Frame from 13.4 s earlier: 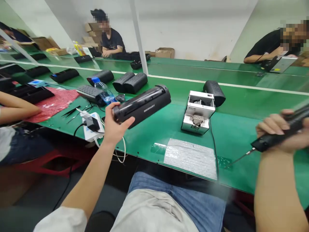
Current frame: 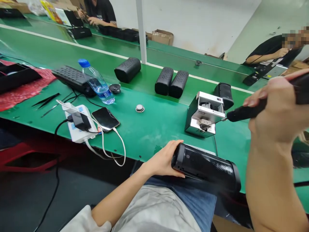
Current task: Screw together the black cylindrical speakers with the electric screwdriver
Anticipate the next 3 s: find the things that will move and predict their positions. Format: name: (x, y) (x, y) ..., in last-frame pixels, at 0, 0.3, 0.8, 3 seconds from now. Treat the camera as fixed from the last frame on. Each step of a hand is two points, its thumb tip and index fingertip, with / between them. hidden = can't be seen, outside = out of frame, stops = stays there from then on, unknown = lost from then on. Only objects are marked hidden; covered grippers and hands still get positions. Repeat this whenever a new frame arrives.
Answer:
black cylindrical speaker: (206, 168) (205, 167) (206, 167) (199, 165)
black electric screwdriver: (278, 102) (271, 91) (276, 91) outside
left hand: (185, 181)/(184, 142) (185, 180)/(184, 141) (186, 180)/(184, 141) (180, 171)/(180, 141)
right hand: (265, 85)/(276, 82) (253, 88)/(262, 83) (259, 85)/(268, 82) outside

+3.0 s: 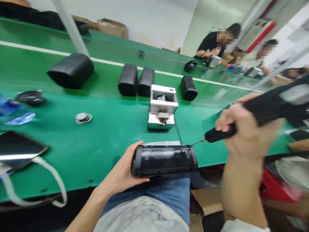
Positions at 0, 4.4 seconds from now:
black electric screwdriver: (253, 115) (199, 88)
left hand: (148, 175)/(142, 143) (151, 182)/(145, 141)
right hand: (230, 109)/(241, 104) (192, 75)/(201, 68)

